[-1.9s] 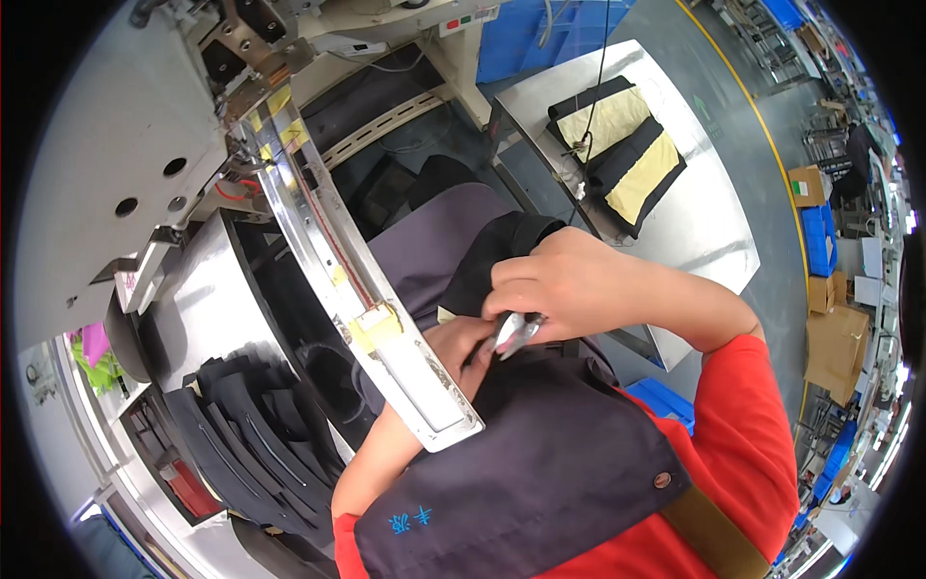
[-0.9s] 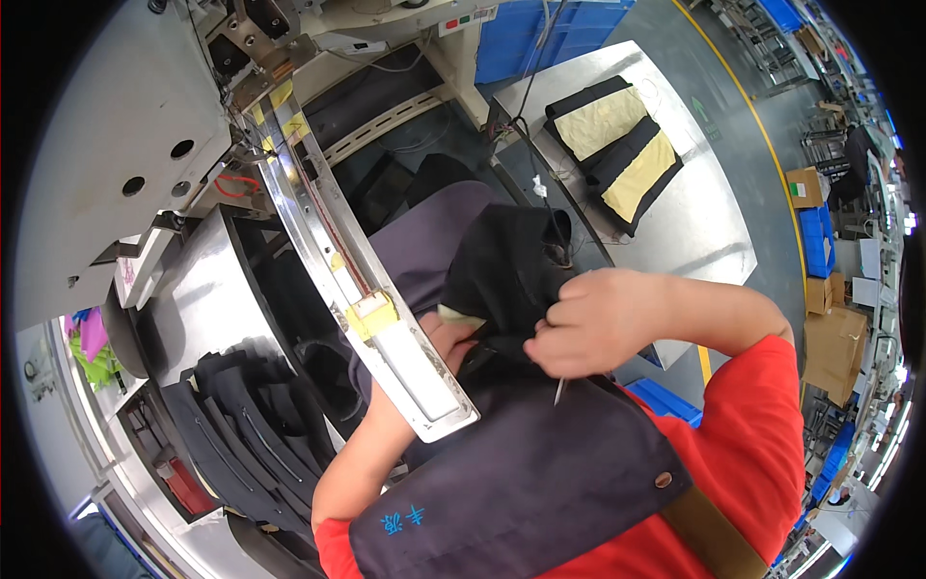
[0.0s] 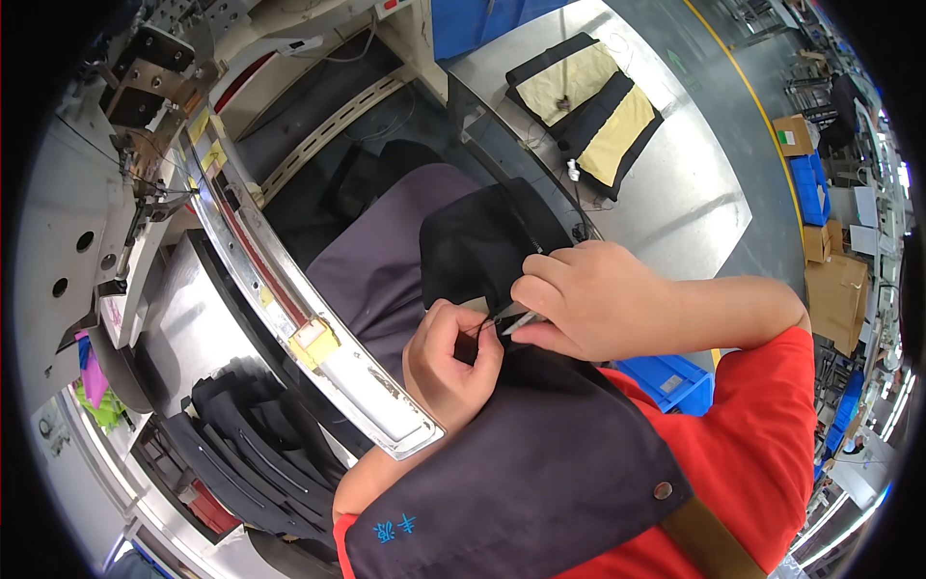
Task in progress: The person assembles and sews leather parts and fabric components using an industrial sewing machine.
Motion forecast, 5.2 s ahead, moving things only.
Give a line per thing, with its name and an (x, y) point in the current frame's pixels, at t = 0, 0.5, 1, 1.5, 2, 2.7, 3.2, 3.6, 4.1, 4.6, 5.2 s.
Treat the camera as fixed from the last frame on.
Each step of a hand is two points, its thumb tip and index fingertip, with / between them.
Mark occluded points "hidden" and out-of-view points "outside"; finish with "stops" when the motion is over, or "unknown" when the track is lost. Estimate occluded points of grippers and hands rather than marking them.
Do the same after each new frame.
black fabric panel with yellow lining and perforated patch: (485, 253) (480, 251) (479, 262) (449, 219) (459, 217) (443, 235) (440, 255) (438, 252) (435, 235) (438, 249) (440, 254)
metal thread snips: (518, 317) (502, 312) (522, 347) (574, 259) (520, 294) (500, 265) (529, 234) (497, 292) (560, 146) (550, 275) (558, 241)
left hand: (484, 324)/(477, 324) (487, 325)/(479, 328) (467, 333)/(460, 334) (445, 330)/(434, 325) (474, 299)/(451, 263) (468, 288)/(440, 302) (471, 298)/(438, 317) (471, 294)/(440, 315) (446, 297)/(436, 298) (413, 312)/(413, 294) (416, 309)/(418, 301)
right hand: (526, 342)/(541, 301) (521, 324)/(541, 300) (527, 325)/(537, 306) (529, 277)/(539, 234) (497, 304)/(499, 291) (504, 272)/(486, 252) (516, 240)/(498, 224) (504, 268)/(490, 265) (518, 169)/(513, 182) (505, 282)/(506, 238) (521, 269)/(519, 263)

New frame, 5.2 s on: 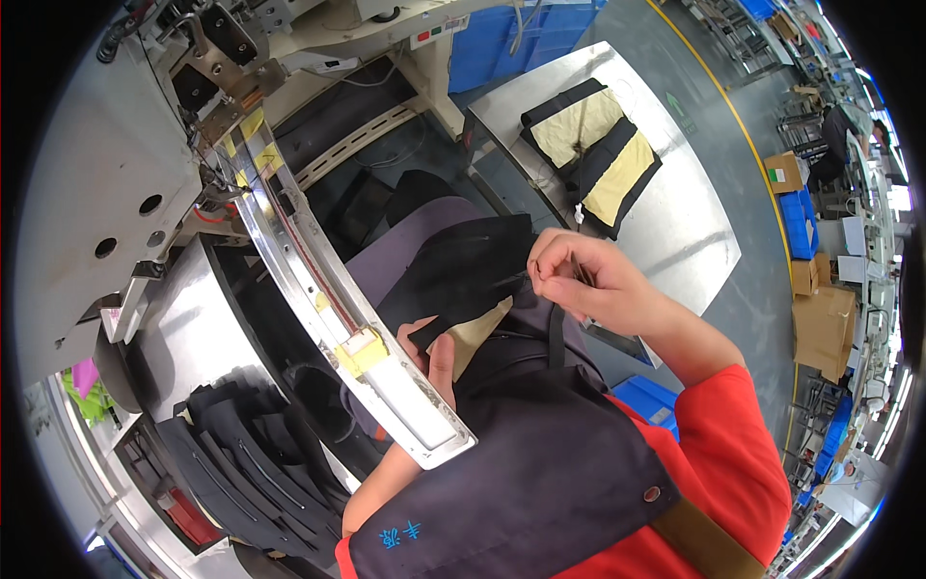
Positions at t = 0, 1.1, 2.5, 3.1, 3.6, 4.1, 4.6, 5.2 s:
black fabric panel with yellow lining and perforated patch: (463, 279) (459, 289) (460, 314) (481, 364) (483, 358) (474, 353) (465, 345) (312, 338)
metal thread snips: (579, 272) (646, 194) hidden (521, 305) (533, 313) (544, 300) (534, 220) outside
left hand: (437, 330)/(438, 323) (412, 350)/(408, 340) (450, 391)/(450, 385) (505, 328)/(493, 276) (466, 299)/(457, 294) (439, 301)/(427, 298) (355, 312)/(355, 300) (297, 417)/(296, 420)
right hand: (545, 296)/(543, 291) (623, 171)/(610, 176) (556, 290)/(573, 304) (494, 334)/(513, 317) (484, 308)/(481, 285) (498, 320)/(510, 298) (519, 219)/(529, 228) outside

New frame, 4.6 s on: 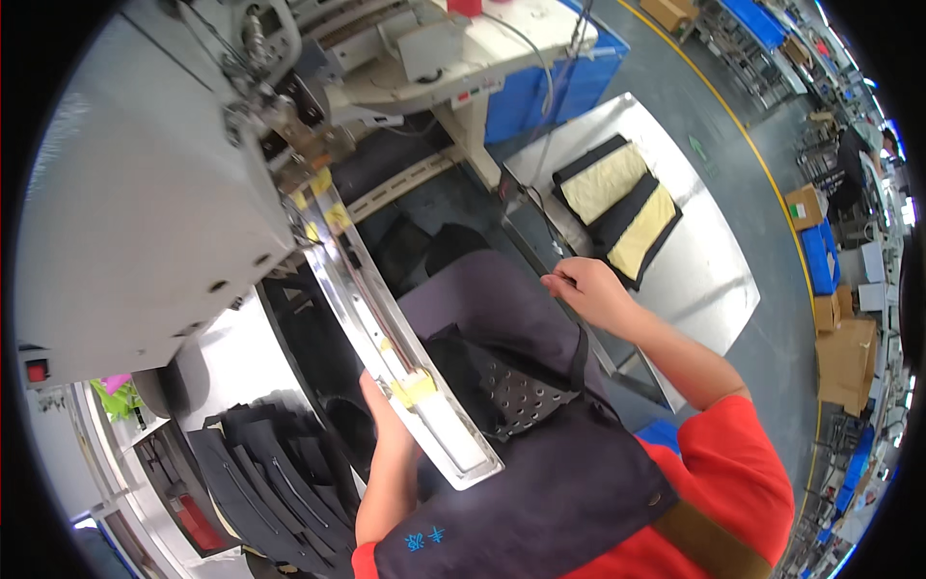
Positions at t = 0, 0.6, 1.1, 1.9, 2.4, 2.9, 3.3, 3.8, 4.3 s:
black fabric panel with yellow lining and perforated patch: (495, 388) (354, 373) (482, 319) (487, 318) (484, 322) (485, 321) (483, 319) (487, 332) (338, 468)
metal thread snips: (561, 275) (497, 38) stops
left hand: (397, 353)/(397, 342) (333, 441)/(331, 444) (503, 389)/(503, 372) (494, 387)/(493, 376) (496, 394)/(495, 383) (492, 390)/(492, 380) (492, 390)/(495, 382) (451, 388)/(445, 384) (386, 519)/(360, 509)
right hand: (548, 275)/(557, 283) (508, 57)/(496, 42) unknown

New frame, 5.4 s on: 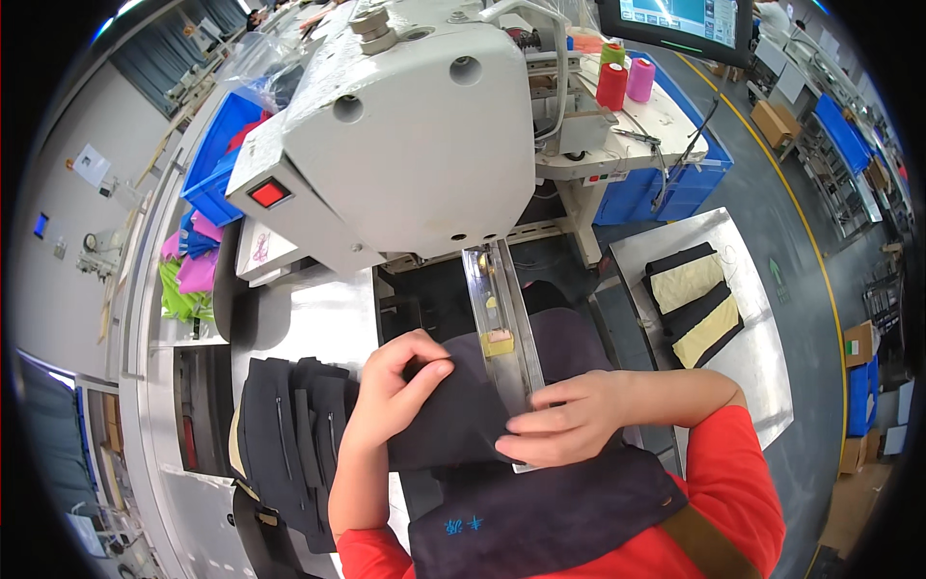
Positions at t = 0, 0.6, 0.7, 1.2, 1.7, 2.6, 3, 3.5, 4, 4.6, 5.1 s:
black fabric panel with yellow lining and perforated patch: (449, 413) (467, 340) (467, 336) (464, 331) (464, 333) (472, 308) (467, 307) (523, 325) (532, 308) (523, 305) (521, 306)
left hand: (448, 364)/(442, 363) (460, 272)/(458, 267) (455, 273)/(454, 269) (443, 262)/(447, 255) (441, 269)/(444, 264) (470, 313)/(461, 308) (479, 331)/(470, 321) (483, 330)/(470, 321) (479, 328)/(475, 317) (475, 335)/(499, 322) (464, 328)/(470, 312)
right hand: (527, 445)/(511, 442) (525, 371)/(513, 362) (524, 359)/(513, 349) (522, 344)/(508, 330) (518, 358)/(513, 336) (493, 262)/(501, 244) (551, 213)/(558, 213) (575, 348)/(570, 331) (529, 267)/(541, 253) (501, 250)/(509, 231) (496, 247)/(508, 231)

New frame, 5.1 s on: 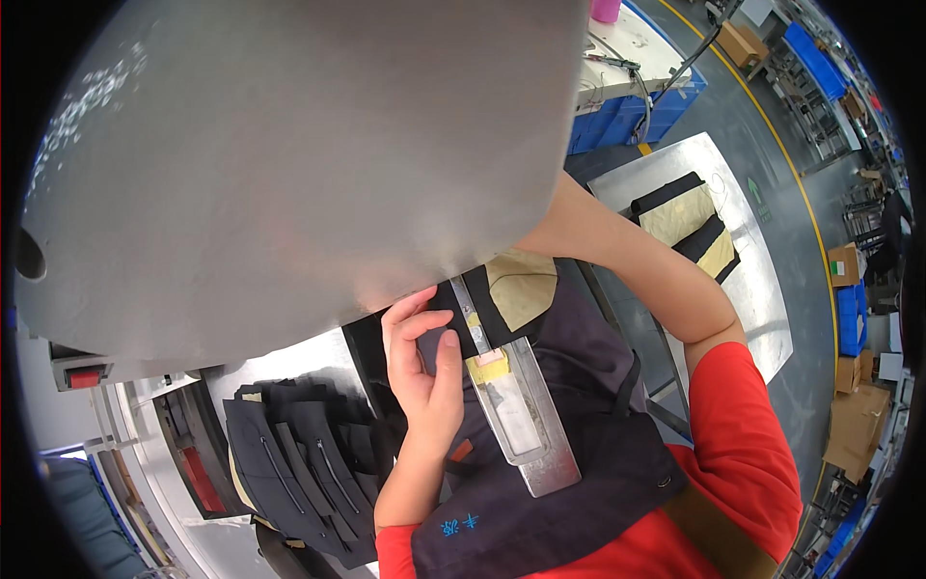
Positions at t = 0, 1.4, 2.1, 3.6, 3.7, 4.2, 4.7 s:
black fabric panel with yellow lining and perforated patch: (506, 294) (497, 301) (500, 303) (502, 317) (503, 317) (502, 317) (497, 301)
left hand: (442, 333)/(446, 314) (465, 336)/(476, 317) (468, 332)/(477, 302) (472, 348)/(482, 321) (473, 348)/(483, 318) (473, 348)/(483, 318) (466, 331)/(475, 307)
right hand: (463, 223)/(474, 197) (488, 243)/(483, 233) (486, 258)/(478, 239) (498, 290)/(483, 256) (499, 290)/(485, 256) (497, 291)/(481, 254) (487, 273)/(476, 240)

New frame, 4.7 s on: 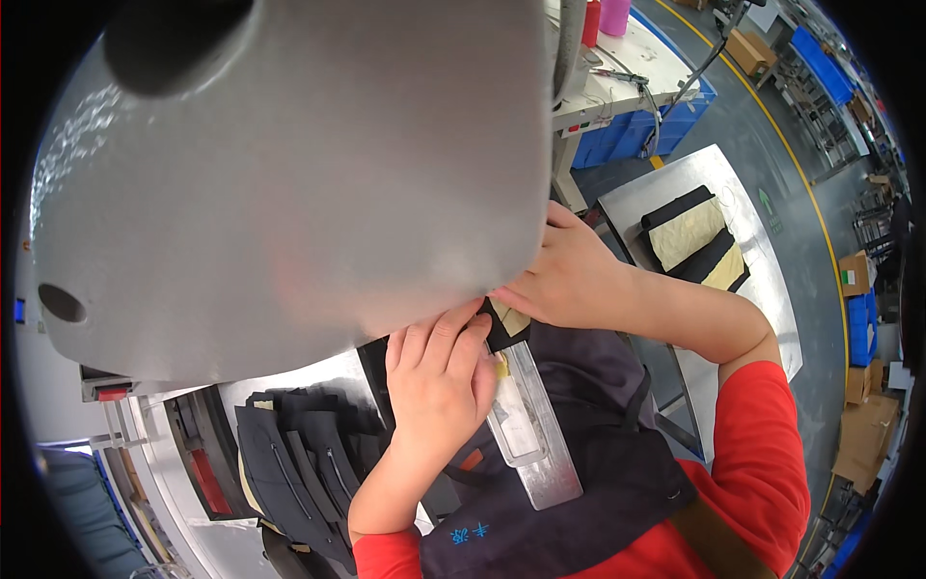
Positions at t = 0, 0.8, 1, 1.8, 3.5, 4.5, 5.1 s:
black fabric panel with yellow lining and perforated patch: (503, 318) (497, 288) (494, 290) (496, 294) (496, 291) (486, 292) (507, 290)
left hand: (474, 347)/(482, 324) (461, 340)/(477, 317) (460, 364)/(477, 344) (474, 366)/(481, 349) (471, 368)/(481, 347) (470, 352)/(474, 331) (420, 319)/(436, 287)
right hand: (495, 291)/(484, 259) (536, 339)/(501, 332) (533, 338)/(503, 331) (530, 344)/(510, 332) (533, 345)/(509, 334) (530, 331)/(504, 315) (512, 273)/(482, 255)

